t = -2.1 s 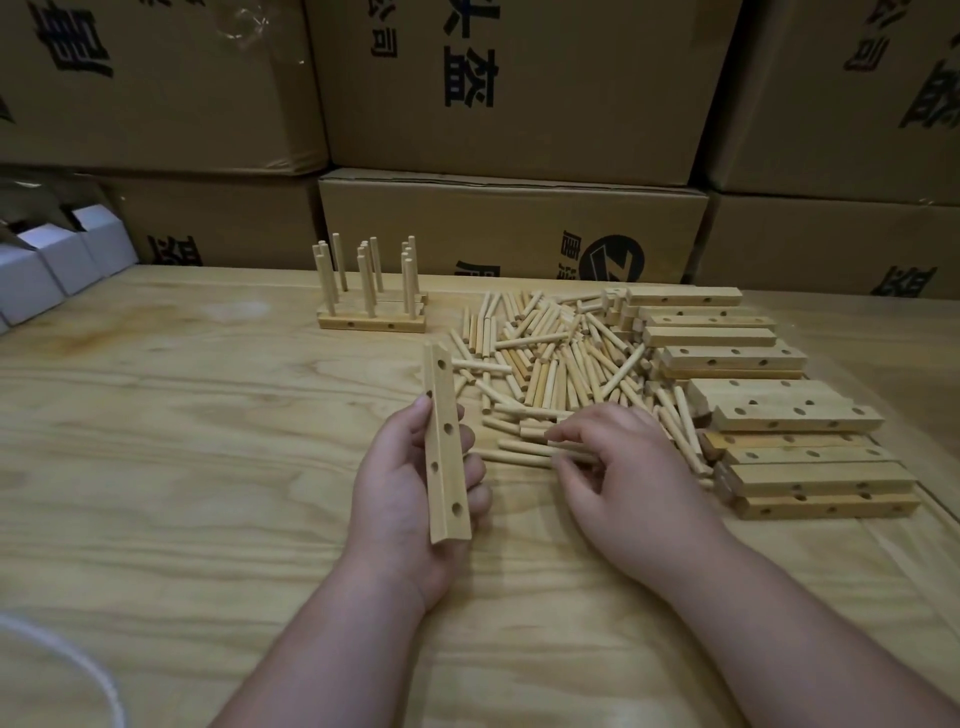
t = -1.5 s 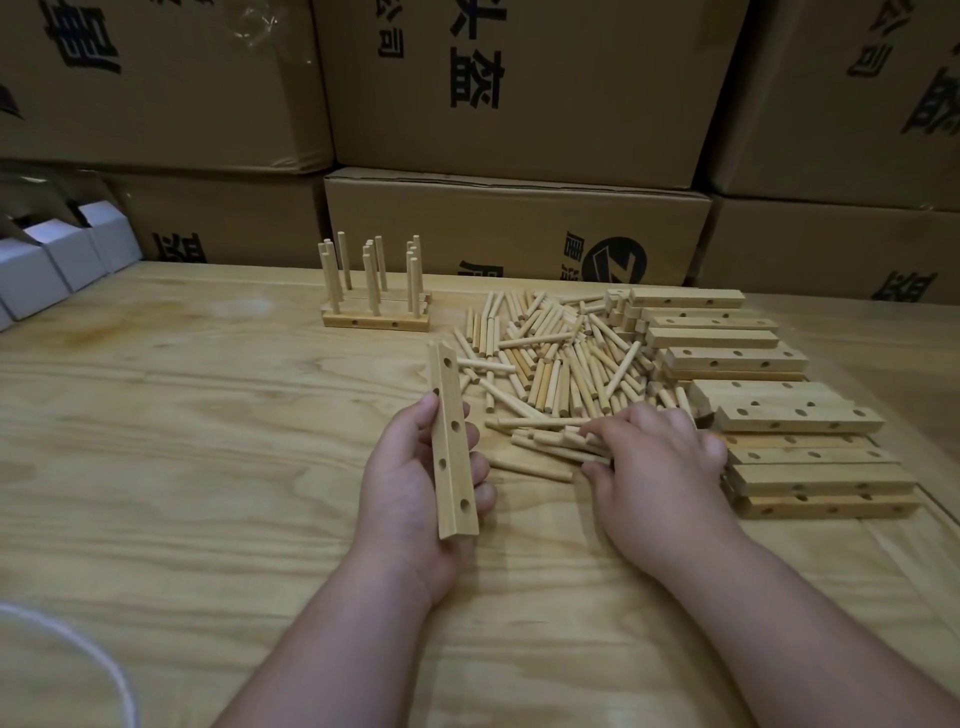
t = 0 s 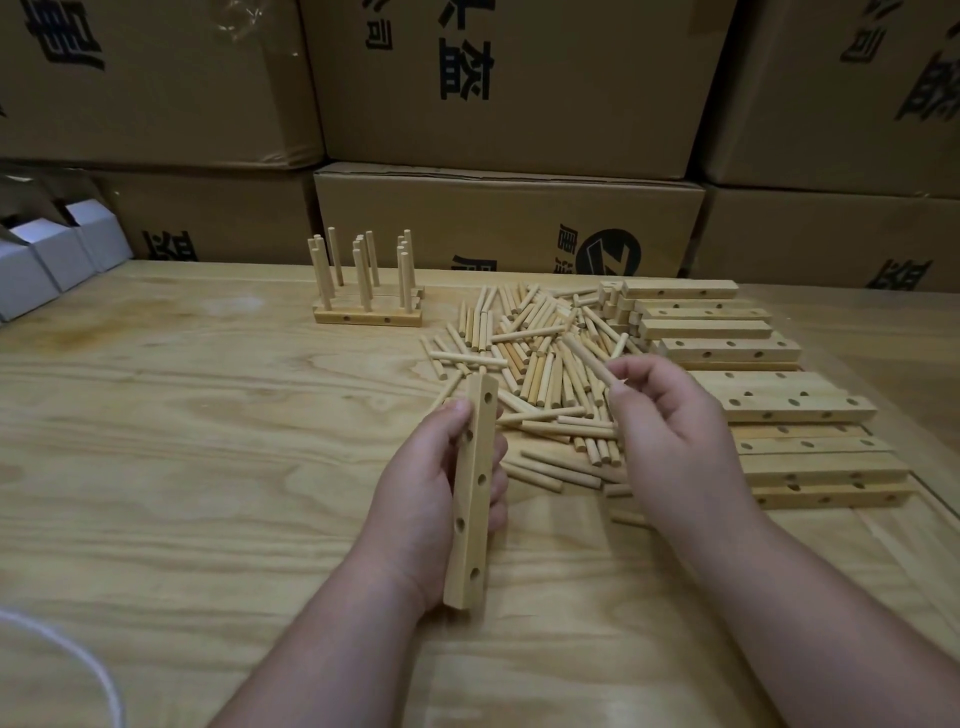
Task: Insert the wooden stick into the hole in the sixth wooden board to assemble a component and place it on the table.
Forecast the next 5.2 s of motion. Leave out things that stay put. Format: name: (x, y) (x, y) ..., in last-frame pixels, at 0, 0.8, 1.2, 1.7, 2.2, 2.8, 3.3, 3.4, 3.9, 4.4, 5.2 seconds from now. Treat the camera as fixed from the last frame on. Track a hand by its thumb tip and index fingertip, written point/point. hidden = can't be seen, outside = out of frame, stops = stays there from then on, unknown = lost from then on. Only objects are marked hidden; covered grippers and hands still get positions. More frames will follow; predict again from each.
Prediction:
wooden board with holes: (471, 489) (472, 496) (473, 498) (481, 502) (496, 503) (507, 510) (502, 512) (504, 512) (502, 516) (502, 517) (509, 497)
round wooden stick: (598, 368) (558, 398) (558, 398) (571, 410) (577, 413) (582, 415) (584, 415) (581, 413) (584, 415) (582, 417) (562, 383)
left hand: (479, 404)/(510, 415) (482, 400)/(495, 422) (479, 399)/(506, 416) (494, 405)/(511, 421) (508, 410)/(520, 435) (515, 414)/(538, 430) (515, 418)/(524, 432) (509, 413)/(530, 428) (515, 419)/(533, 431) (518, 422)/(533, 434) (509, 403)/(527, 418)
right hand: (609, 383)/(594, 377) (559, 393)/(557, 392) (555, 401)/(553, 398) (549, 418)/(552, 418) (548, 414)/(553, 432) (554, 411)/(564, 434) (553, 411)/(563, 436) (552, 411)/(563, 436) (555, 412)/(565, 437) (549, 416)/(558, 439) (621, 313)/(591, 343)

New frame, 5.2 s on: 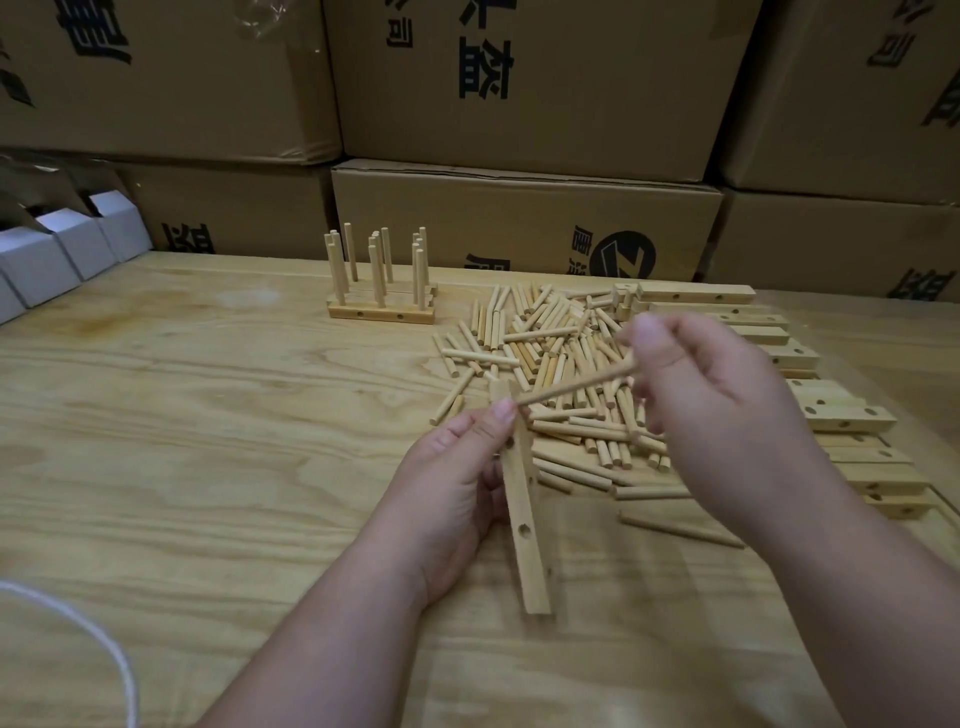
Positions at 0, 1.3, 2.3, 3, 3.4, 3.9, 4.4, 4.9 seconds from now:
wooden board with holes: (521, 495) (475, 448) (484, 452) stops
round wooden stick: (578, 383) (532, 343) (549, 353) stops
round wooden stick: hidden (560, 422) (558, 435) (559, 441) (559, 443) (557, 445) (557, 446) (556, 438)
left hand: (523, 401)/(540, 417) (456, 378)/(514, 399) (463, 381)/(524, 413) (467, 380)/(525, 420) (472, 379)/(525, 421) (469, 379)/(523, 424) (471, 379)/(524, 422) (467, 378)/(523, 413)
right hand: (640, 314)/(609, 343) (552, 425)/(562, 433) (532, 446)/(532, 439) (530, 445)/(535, 450) (527, 445)/(534, 449) (519, 448)/(530, 455) (519, 447)/(527, 453) (526, 432)/(536, 447)

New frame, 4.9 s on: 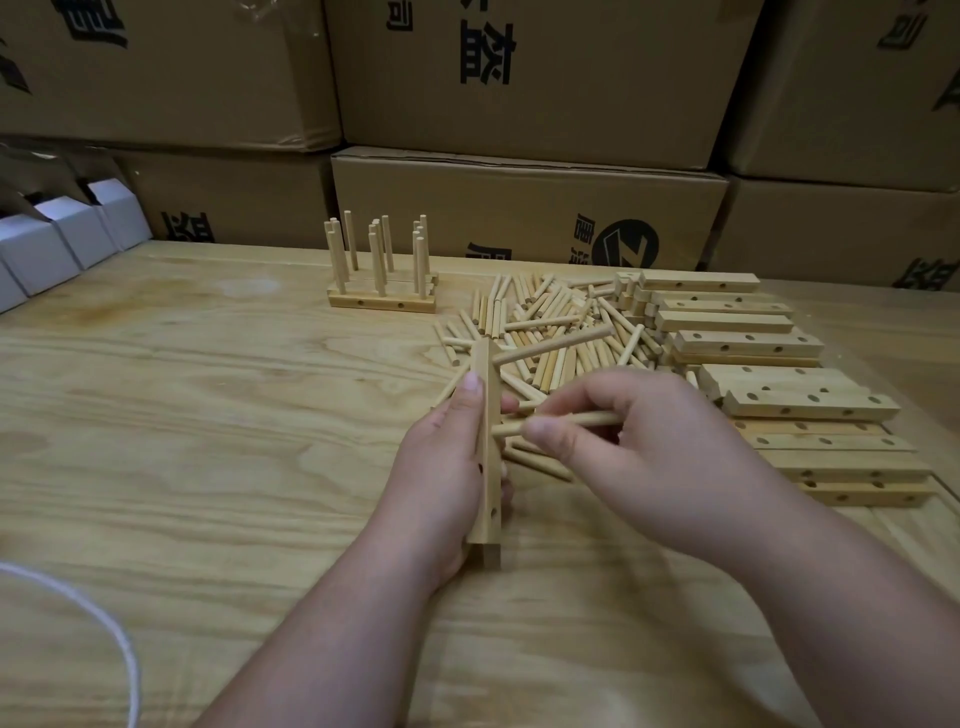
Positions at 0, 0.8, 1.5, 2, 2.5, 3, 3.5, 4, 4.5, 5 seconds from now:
wooden board with holes: (486, 440) (462, 426) (460, 426) (461, 431) (453, 430) (456, 429) (457, 428) (458, 428) (449, 424) (447, 425)
round wooden stick: (552, 344) (484, 316) (483, 317) (503, 324) (490, 321) (493, 322) stops
round wooden stick: (557, 423) (506, 382) (504, 383) (521, 399) (509, 398) (510, 397) (512, 398) stops
round wooden stick: (535, 464) (558, 443) (529, 459) (526, 468) (519, 482) (522, 481) (524, 480) (522, 481) (535, 481) (530, 485)
left hand: (467, 365)/(524, 400) (435, 366)/(489, 385) (432, 366)/(491, 381) (440, 367)/(491, 394) (428, 363)/(482, 392) (429, 363)/(485, 392) (430, 361)/(486, 388) (431, 362)/(486, 388) (420, 354)/(468, 385) (419, 355)/(474, 388)
right hand: (526, 417)/(537, 433) (584, 430)/(591, 440) (572, 427)/(568, 416) (551, 463)/(542, 429) (549, 493)/(529, 463) (532, 493)/(533, 468) (539, 480)/(544, 460) (536, 480)/(545, 465) (508, 488)/(517, 495) (502, 486)/(504, 500)

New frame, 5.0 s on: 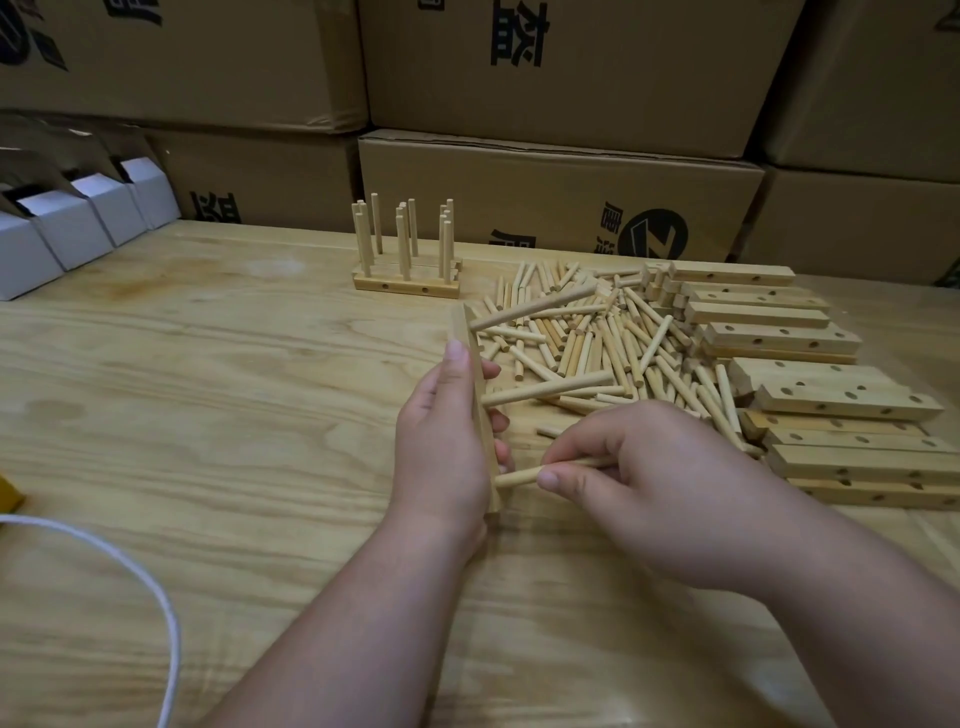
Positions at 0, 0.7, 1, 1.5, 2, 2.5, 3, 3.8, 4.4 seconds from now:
wooden board with holes: (477, 407) (486, 410) (485, 411) (486, 411) (490, 411) (486, 404) (489, 385) (395, 292) (399, 297)
round wooden stick: (533, 308) (551, 317) (544, 316) (550, 319) (557, 322) (527, 299) (447, 279) (335, 243) (354, 255)
round wooden stick: (546, 389) (559, 397) (555, 396) (558, 397) (561, 401) (551, 375) (515, 317) (390, 248) (401, 259)
round wooden stick: (559, 470) (568, 480) (567, 480) (565, 481) (564, 484) (575, 452) (580, 351) (437, 250) (444, 258)
left hand: (451, 337)/(505, 371) (468, 340)/(519, 378) (466, 339)/(516, 379) (463, 342)/(519, 378) (469, 340)/(521, 379) (454, 341)/(509, 349) (436, 345)/(471, 344) (433, 352)/(456, 341) (435, 356)/(460, 341)
right hand: (533, 469)/(533, 484) (538, 474)/(537, 492) (536, 475)/(535, 490) (534, 473)/(540, 496) (531, 478)/(550, 513) (562, 476)/(565, 454) (550, 426)/(559, 399) (439, 292)/(448, 292) (442, 296)/(450, 305)

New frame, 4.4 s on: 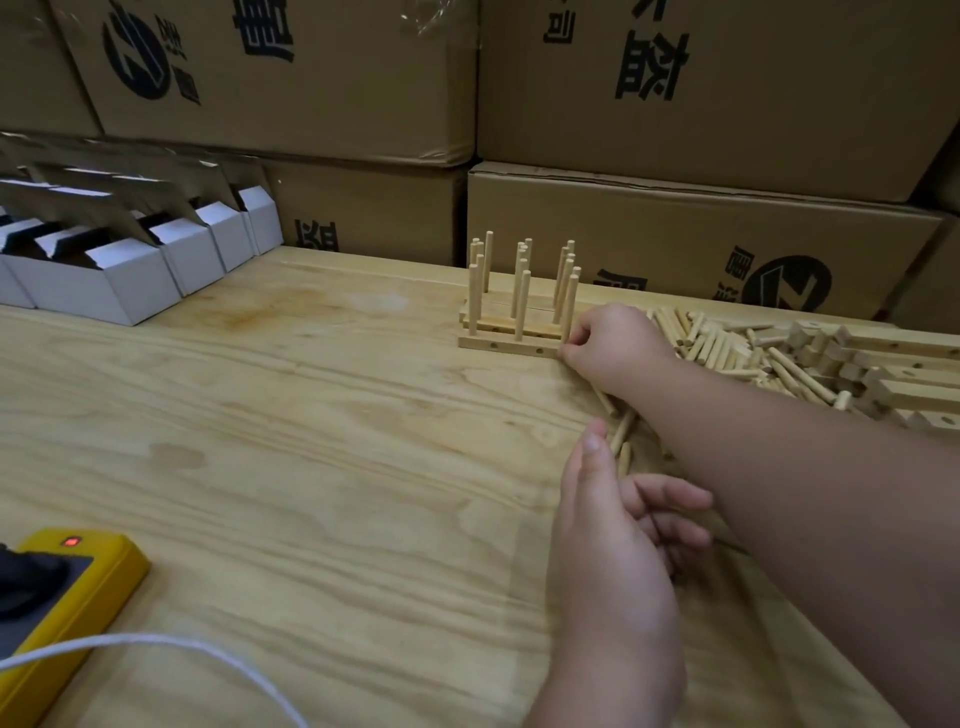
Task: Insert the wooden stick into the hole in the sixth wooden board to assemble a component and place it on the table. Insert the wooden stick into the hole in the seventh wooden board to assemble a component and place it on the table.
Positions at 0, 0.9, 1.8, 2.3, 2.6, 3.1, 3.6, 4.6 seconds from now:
wooden board with holes: outside outside outside outside outside outside (869, 557) (778, 610)
round wooden stick: hidden hidden outside outside outside outside outside (924, 604)
left hand: (596, 437)/(617, 416) (629, 436)/(677, 445) (655, 446)/(691, 451) (660, 452)/(696, 455) (785, 521)/(813, 507) (908, 616)/outside (827, 530)/(772, 474) (721, 471)/(772, 494)
right hand: (562, 347)/(572, 357) (782, 451)/(805, 496) outside outside outside outside outside (896, 590)/(903, 584)

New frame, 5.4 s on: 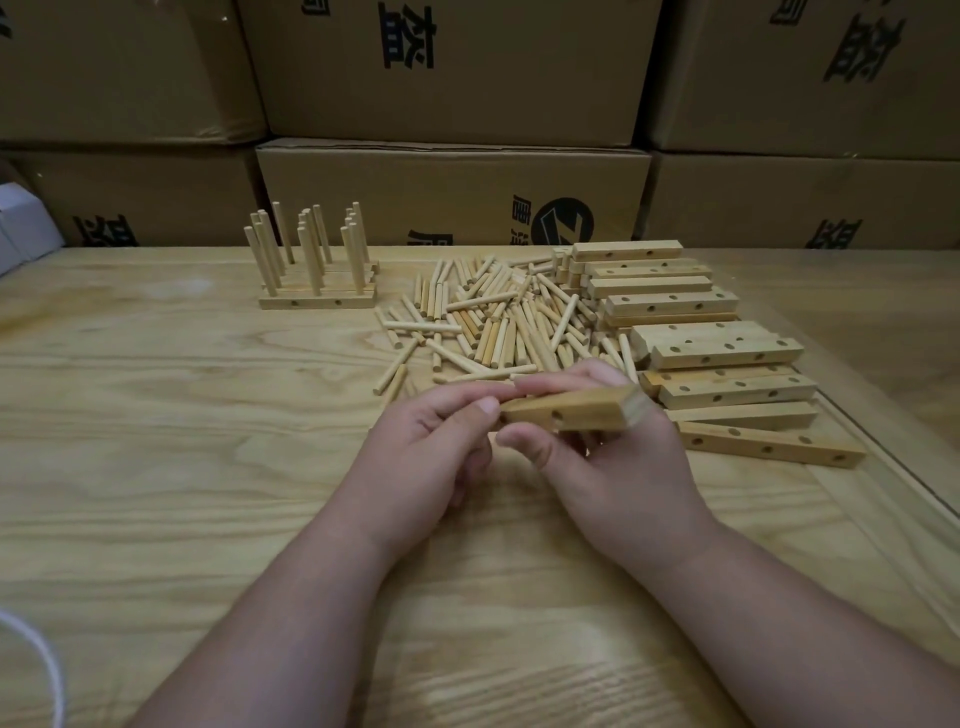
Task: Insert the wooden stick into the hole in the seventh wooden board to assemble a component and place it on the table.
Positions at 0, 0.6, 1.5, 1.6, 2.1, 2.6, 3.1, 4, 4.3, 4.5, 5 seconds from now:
wooden board with holes: (562, 410) (522, 470) (445, 472) (448, 472) (447, 468) (457, 466) (433, 416) (444, 420) stops
round wooden stick: (522, 421) (498, 431) (541, 405) (541, 405) (543, 406) (550, 408) (495, 316) (517, 331) (522, 335) (532, 343) (535, 355)
round wooden stick: (605, 431) (605, 431) hidden hidden hidden hidden (583, 423) (533, 419) (528, 421) (522, 425) (520, 431)
left hand: (489, 399)/(527, 397) (495, 389)/(518, 394) (458, 367)/(487, 385) (459, 366)/(487, 390) (477, 371)/(499, 381) (486, 372)/(507, 400) (420, 350)/(468, 373) (434, 350)/(480, 367) (437, 352)/(483, 369) (443, 354)/(488, 373) (450, 355)/(489, 371)
right hand: (501, 427)/(506, 381) (503, 427)/(492, 477) (528, 412)/(521, 392) (528, 414)/(522, 391) (535, 408)/(518, 388) (540, 405)/(524, 391) (586, 384)/(568, 379) (528, 430)/(500, 396) (515, 430)/(506, 408) (515, 438)/(505, 418) (506, 431)/(502, 414)

